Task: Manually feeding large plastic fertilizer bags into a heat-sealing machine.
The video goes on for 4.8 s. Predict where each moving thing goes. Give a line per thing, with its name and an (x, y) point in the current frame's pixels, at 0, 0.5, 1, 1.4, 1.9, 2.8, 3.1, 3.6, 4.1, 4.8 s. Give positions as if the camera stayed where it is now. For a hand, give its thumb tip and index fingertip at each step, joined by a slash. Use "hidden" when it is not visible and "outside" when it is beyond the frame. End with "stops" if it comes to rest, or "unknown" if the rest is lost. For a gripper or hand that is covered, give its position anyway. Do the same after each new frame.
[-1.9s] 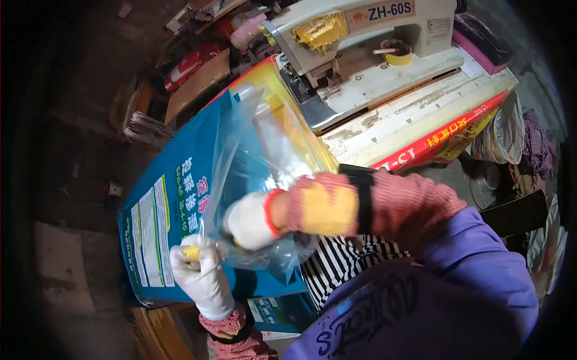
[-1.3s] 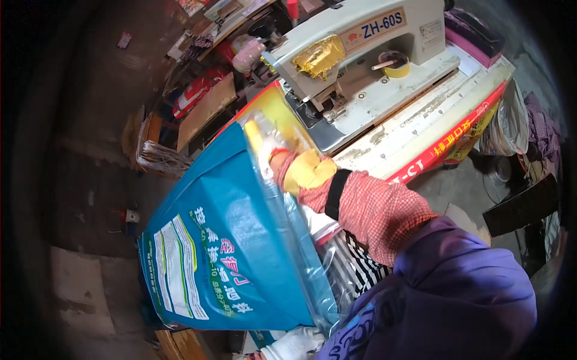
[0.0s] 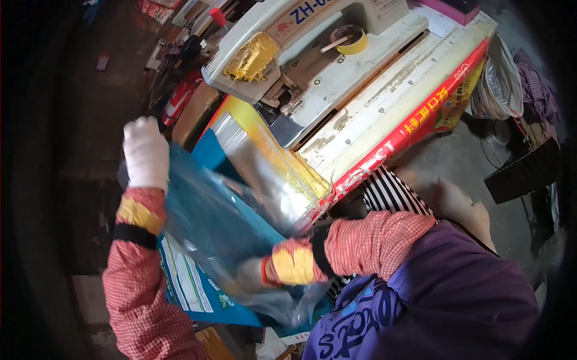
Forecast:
teal fertilizer bag with clear liner: (225, 252) (252, 234) (256, 238) (250, 227) (301, 207) (286, 201) (253, 178) (218, 154) (250, 152) (231, 170)
left hand: (154, 135)/(152, 132) (158, 94)/(159, 94) (167, 94)/(167, 94) (156, 98)/(156, 97) (249, 117)/(250, 106) (258, 120)/(260, 123) (215, 81)/(211, 75) (309, 167)/(316, 148) (268, 177)/(277, 180) (264, 281)/(254, 275)
right hand: (252, 279)/(253, 271) (346, 239)/(355, 234) (307, 192)/(299, 164) (280, 213)/(277, 201) (361, 198)/(353, 193) (366, 200)/(363, 207) (289, 132)/(295, 132) (287, 136)/(289, 134) (279, 144)/(280, 141) (285, 144)/(289, 140)

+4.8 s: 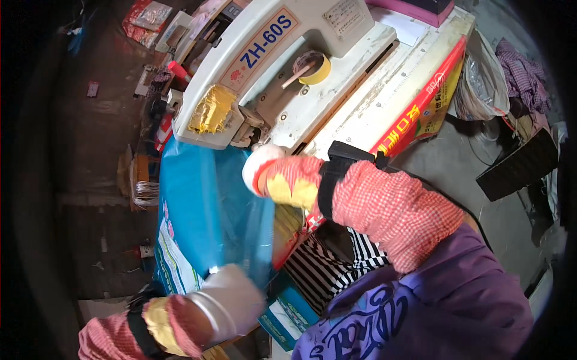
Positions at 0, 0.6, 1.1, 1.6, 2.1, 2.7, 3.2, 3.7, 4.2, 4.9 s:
teal fertilizer bag with clear liner: (207, 216) (221, 221) (215, 215) (206, 195) (210, 215) (209, 212) (213, 207) (215, 212) (212, 217) (215, 211)
left hand: (242, 312)/(233, 306) (298, 307)/(271, 293) (291, 315)/(287, 312) (272, 276)/(260, 270) (279, 309)/(278, 304) (295, 308)/(288, 302) (294, 297)/(286, 292) (309, 286)/(288, 241) (308, 288)/(280, 284) (294, 291)/(290, 289)
right hand: (259, 181)/(262, 176) (260, 172)/(267, 158) (267, 192)/(269, 183) (259, 192)/(261, 188) (277, 186)/(275, 184) (275, 201)/(274, 189) (277, 256)/(277, 248) (272, 193)/(277, 176) (269, 199)/(273, 176) (274, 198)/(276, 191)

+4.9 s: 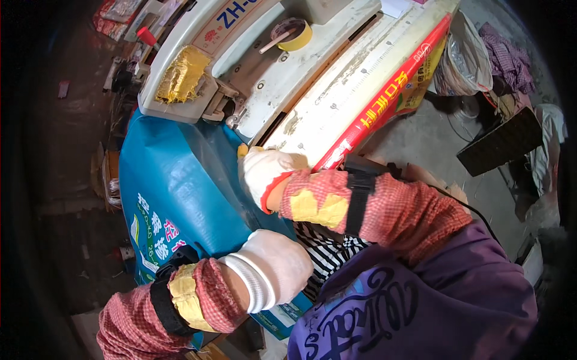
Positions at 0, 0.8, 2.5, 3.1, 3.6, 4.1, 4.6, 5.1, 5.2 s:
teal fertilizer bag with clear liner: (189, 193) (156, 166) (170, 173) (135, 199) (133, 251) (146, 226) (211, 260) (195, 280) (197, 279)
left hand: (289, 278)/(284, 276) (256, 228)/(238, 226) (283, 208)/(277, 209) (205, 246)/(204, 247) (156, 298)/(125, 291) (135, 289)/(126, 283) (179, 331)/(180, 328) (251, 327)/(248, 328) (267, 323)/(267, 317)
right hand: (254, 175)/(256, 167) (235, 128)/(236, 122) (250, 158)/(253, 153) (230, 168)/(212, 155) (193, 233)/(202, 209) (262, 197)/(247, 179) (261, 316)/(249, 314) (212, 181)/(215, 171) (215, 177)/(220, 167)

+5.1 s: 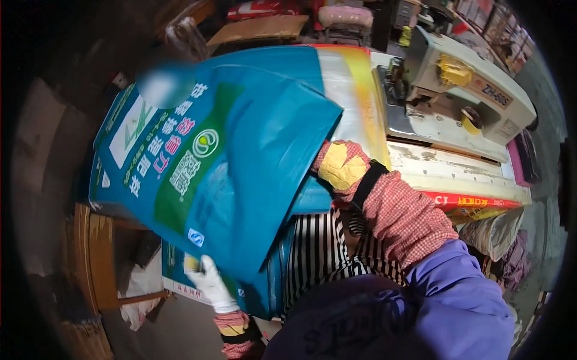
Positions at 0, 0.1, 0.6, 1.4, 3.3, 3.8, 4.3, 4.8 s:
teal fertilizer bag with clear liner: (212, 157) (212, 160) (210, 206) (197, 189) (217, 275) (224, 259) (230, 259) (275, 311)
teal fertilizer bag with clear liner: (275, 61) (275, 61) (275, 61) (275, 61) (275, 61) (275, 61) (275, 61) (258, 124)
left hand: (205, 257)/(195, 254) (226, 266)/(225, 260) (193, 312)/(195, 297) (247, 311)/(247, 305) (271, 336)/(274, 335) (258, 309)/(261, 312) (238, 292)/(226, 287) (339, 175)/(337, 158)
right hand: (329, 113)/(338, 111) (341, 115)/(352, 115) (281, 146)/(283, 141) (276, 258)/(272, 254) (266, 239)/(265, 237) (281, 219)/(277, 217) (287, 236)/(280, 229) (323, 263)/(313, 251)

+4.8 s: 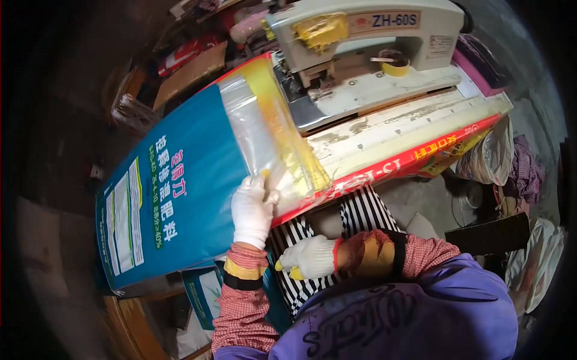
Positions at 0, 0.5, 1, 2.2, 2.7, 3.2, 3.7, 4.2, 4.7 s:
teal fertilizer bag with clear liner: (185, 184) (183, 183) (183, 179) (181, 196) (177, 222) (178, 217) (190, 243) (183, 225) (203, 202)
left hand: (273, 192)/(264, 178) (267, 197)/(263, 193) (278, 191)/(267, 183) (157, 203)/(157, 207) (121, 311)/(112, 303) (261, 319)/(261, 309) (211, 170)/(218, 164) (167, 69)/(166, 68) (205, 20)/(203, 22)
right hand: (294, 275)/(284, 267) (293, 144)/(284, 138) (275, 162)/(278, 160) (250, 261)/(241, 257) (210, 138)/(206, 155) (213, 141)/(205, 129) (198, 236)/(200, 210) (203, 236)/(220, 240) (316, 234)/(318, 227)

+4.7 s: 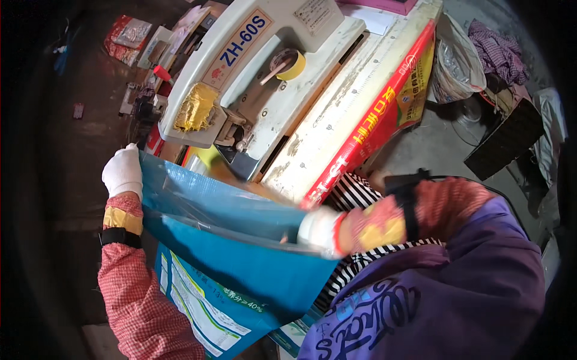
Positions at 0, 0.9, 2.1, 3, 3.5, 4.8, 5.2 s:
teal fertilizer bag with clear liner: (230, 261) (239, 258) (266, 239) (225, 226) (275, 213) (207, 199) (203, 206)
left hand: (130, 153)/(130, 152) (141, 151)/(142, 147) (220, 157)/(225, 149) (166, 124)/(168, 121) (264, 164)/(254, 161) (302, 272)/(276, 268) (294, 274)/(283, 272)
right hand: (321, 249)/(322, 241) (276, 226)/(277, 214) (335, 229)/(338, 218) (251, 169)/(252, 167) (254, 165)/(259, 162) (263, 222)/(259, 217) (252, 179)/(253, 165)

